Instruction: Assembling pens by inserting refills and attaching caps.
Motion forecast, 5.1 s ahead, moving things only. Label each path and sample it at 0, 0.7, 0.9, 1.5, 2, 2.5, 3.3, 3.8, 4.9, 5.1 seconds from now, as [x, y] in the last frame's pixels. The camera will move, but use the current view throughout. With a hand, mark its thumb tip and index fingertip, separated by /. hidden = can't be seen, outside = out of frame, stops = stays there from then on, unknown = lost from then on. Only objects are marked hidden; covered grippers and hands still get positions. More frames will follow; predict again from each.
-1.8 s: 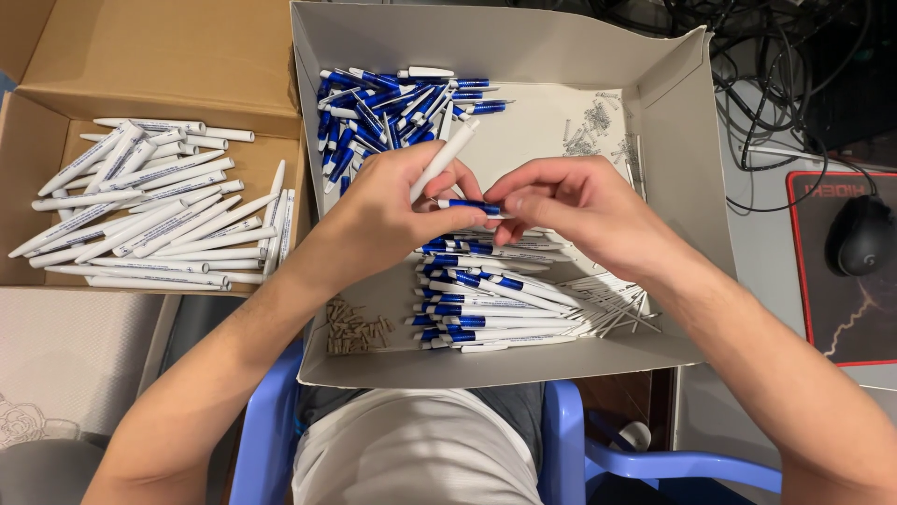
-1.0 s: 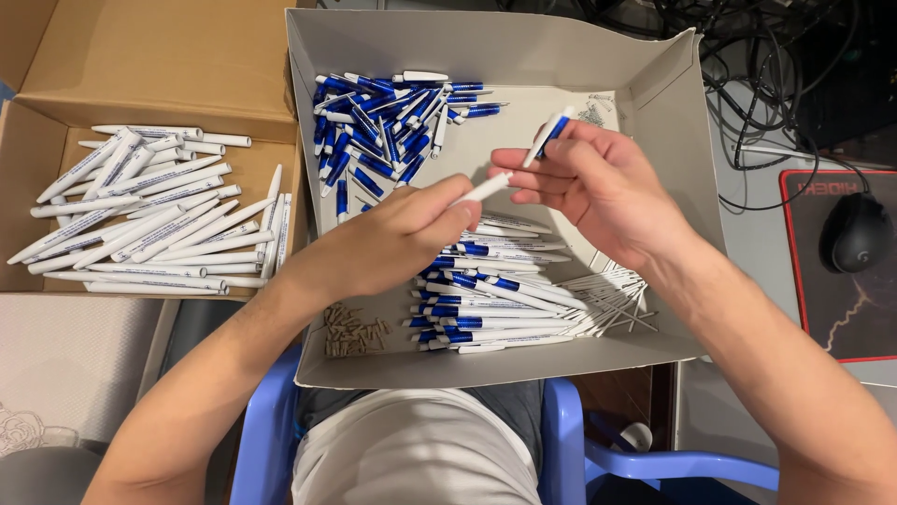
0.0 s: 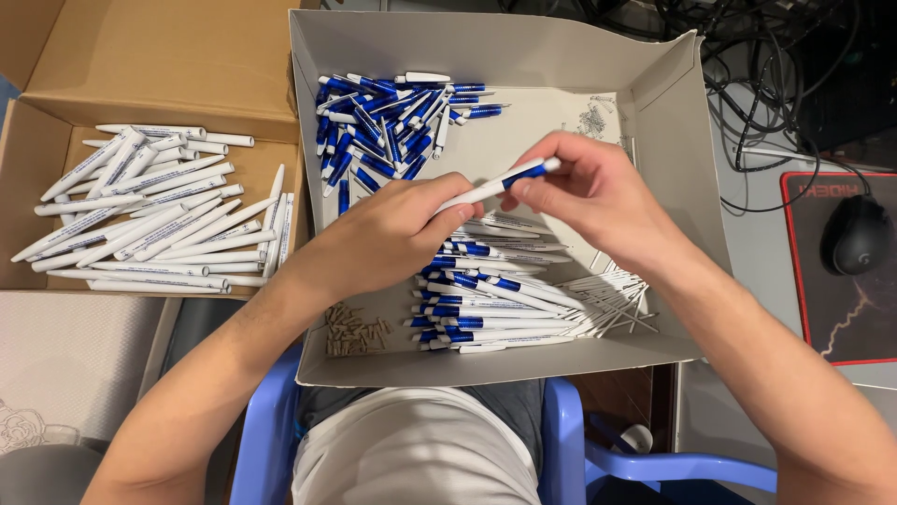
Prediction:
white pen barrel: [455, 205] [454, 199] [453, 201] [466, 225] [465, 224] [461, 226] [462, 229] [461, 230] [454, 240] [457, 229]
blue pen cap with white clip: [530, 171] [524, 189] [522, 188] [531, 220] [528, 220] [528, 219] [523, 225] [520, 227] [524, 229] [533, 214]
left hand: [472, 205]/[472, 232] [466, 203]/[488, 192] [462, 204]/[484, 190] [476, 236]/[500, 213] [476, 235]/[499, 217] [473, 238]/[499, 211] [475, 243]/[492, 223] [476, 242]/[492, 225] [475, 248]/[470, 257] [473, 230]/[470, 252]
right hand: [515, 190]/[508, 177] [508, 186]/[507, 225] [519, 209]/[514, 174] [534, 196]/[538, 253] [534, 210]/[542, 252] [529, 226]/[524, 215] [534, 220]/[529, 229] [532, 225]/[534, 235] [529, 225]/[532, 233] [519, 238]/[515, 203]

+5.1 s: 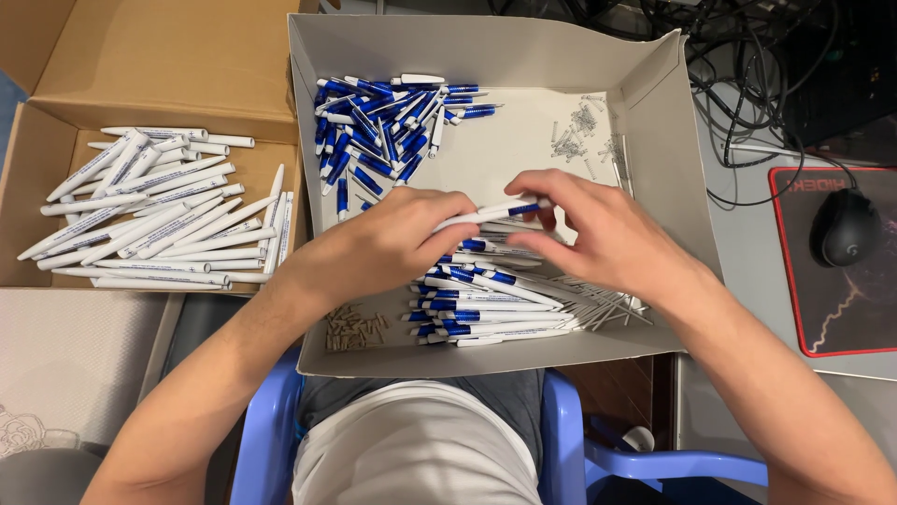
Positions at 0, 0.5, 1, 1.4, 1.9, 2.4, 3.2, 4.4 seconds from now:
white pen barrel: [454, 222] [459, 226] [485, 242] [503, 258] hidden hidden hidden hidden
blue pen cap with white clip: [527, 206] [522, 215] [504, 160] [496, 184] hidden hidden hidden hidden
left hand: [469, 222]/[467, 244] [468, 228]/[458, 258] [493, 235]/[466, 261] [389, 155]/[390, 165] [362, 211]/[370, 210] [356, 208]/[360, 218] [383, 220]/[379, 207] [368, 207]/[385, 182]
right hand: [514, 230]/[509, 196] [531, 209]/[531, 218] [492, 198]/[489, 120] [491, 208]/[471, 162] [467, 282]/[428, 267] [470, 259]/[432, 232] [458, 307]/[442, 286] [598, 233]/[598, 228]

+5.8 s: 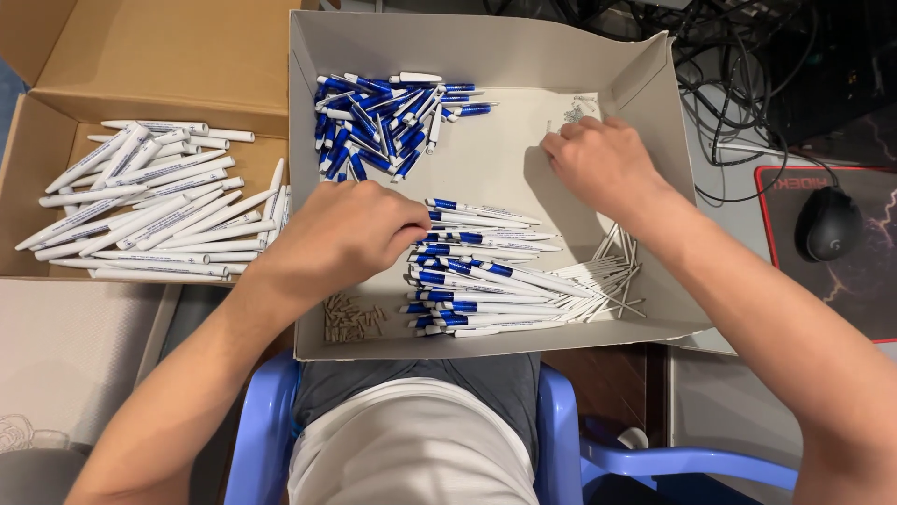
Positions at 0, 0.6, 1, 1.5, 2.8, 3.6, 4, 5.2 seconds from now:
white pen barrel: [205, 132] [205, 132] [205, 132] [205, 132] [205, 132] [207, 140] [228, 148] [444, 178]
thin white ink refill: hidden [428, 221] [459, 215] [466, 215] [501, 182] [561, 133] [546, 150] [536, 178]
small metal spring: hidden [572, 128] [527, 197] [515, 207] hidden hidden hidden [505, 177]
left hand: [414, 223]/[405, 249] [412, 219]/[414, 239] [418, 217]/[424, 235] [427, 220]/[428, 238] [457, 212]/[465, 195] [233, 143]/[220, 144] [250, 147]/[230, 158] [472, 181]/[478, 170]
right hand: [561, 158]/[556, 152] [584, 139]/[579, 133] [541, 202]/[531, 198] [535, 209]/[525, 205] [514, 183]/[491, 181] [570, 130]/[543, 157] [550, 159]/[527, 149] [526, 179]/[520, 175]

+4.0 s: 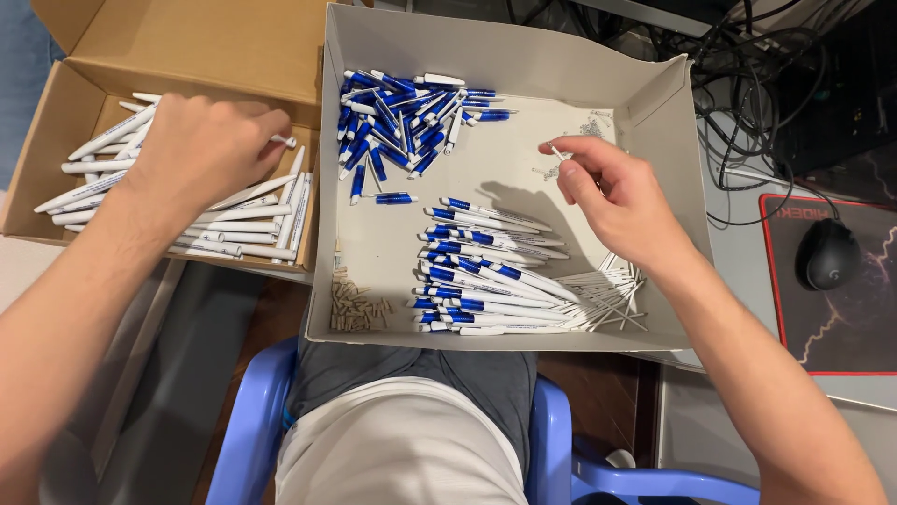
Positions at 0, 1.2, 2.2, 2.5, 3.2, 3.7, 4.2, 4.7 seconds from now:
white pen barrel: [252, 132] [469, 172] [441, 159] [433, 152] [420, 149] [413, 136] [407, 132] [387, 107]
blue pen cap with white clip: [394, 198] [394, 198] [394, 198] [394, 198] [394, 198] [411, 177] [428, 156] [446, 134]
thin white ink refill: [563, 157] [554, 181] hidden hidden hidden hidden hidden hidden
left hand: [273, 133]/[252, 142] [494, 178]/[500, 168] [465, 161]/[488, 149] [453, 156]/[463, 146] [429, 146]/[452, 137] [416, 136]/[439, 124] [436, 141]/[459, 115] [460, 140]/[437, 82]
right hand: [567, 166]/[545, 156] [544, 182]/[539, 178] [585, 228]/[576, 233] [577, 243]/[572, 251] [593, 227]/[598, 229] [525, 187]/[533, 197] [424, 197]/[423, 192] [467, 150]/[463, 145]

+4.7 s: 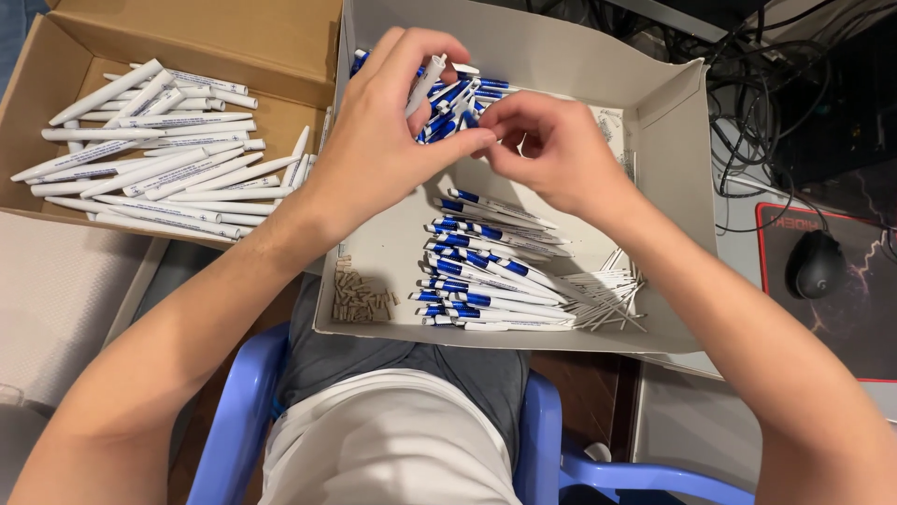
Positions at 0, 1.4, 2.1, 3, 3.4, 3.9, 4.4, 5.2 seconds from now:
white pen barrel: [418, 95] [429, 113] [459, 149] [463, 159] [464, 171] [478, 170] [492, 169] [481, 180]
blue pen cap with white clip: [476, 128] [469, 98] [502, 165] [515, 168] [520, 171] [619, 149] [571, 179] [567, 191]
left hand: [487, 135]/[469, 71] [484, 111]/[480, 97] [489, 180]/[492, 161] [507, 178]/[494, 164] [508, 182]/[497, 156] [472, 178]/[489, 163] [506, 176]/[516, 162] [499, 191]/[499, 177]
right hand: [486, 145]/[483, 139] [375, 238]/[370, 238] [526, 156]/[514, 149] [512, 170]/[509, 170] [505, 180]/[502, 167] [596, 133]/[567, 125] [544, 176]/[544, 163] [540, 189]/[537, 174]

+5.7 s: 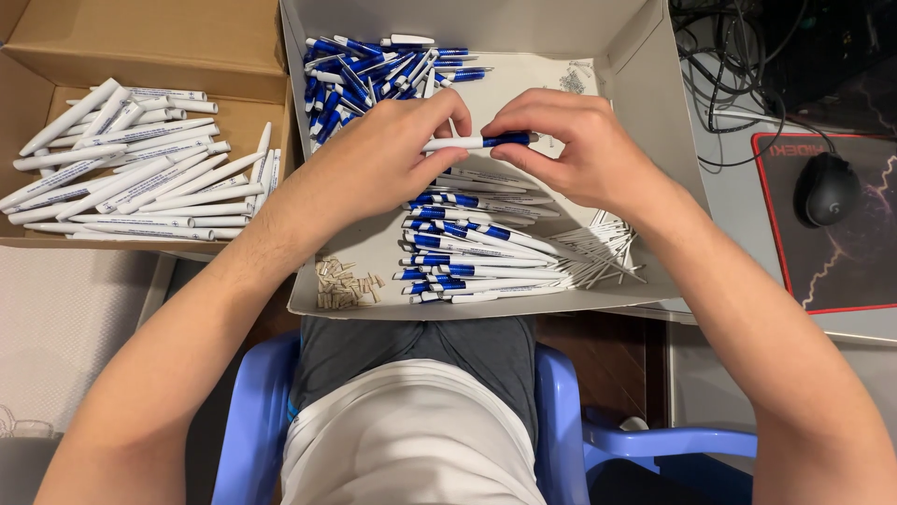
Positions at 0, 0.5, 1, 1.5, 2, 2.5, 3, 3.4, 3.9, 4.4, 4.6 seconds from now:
right hand: [490, 154]/[484, 137] [499, 138]/[490, 116] [497, 149]/[493, 105] [507, 123]/[513, 154] [502, 141]/[502, 132] [500, 147]/[499, 133] [499, 154]/[500, 134] [499, 150]/[493, 131] [505, 136]/[500, 149] [505, 139]/[500, 147] [502, 158]/[488, 129]

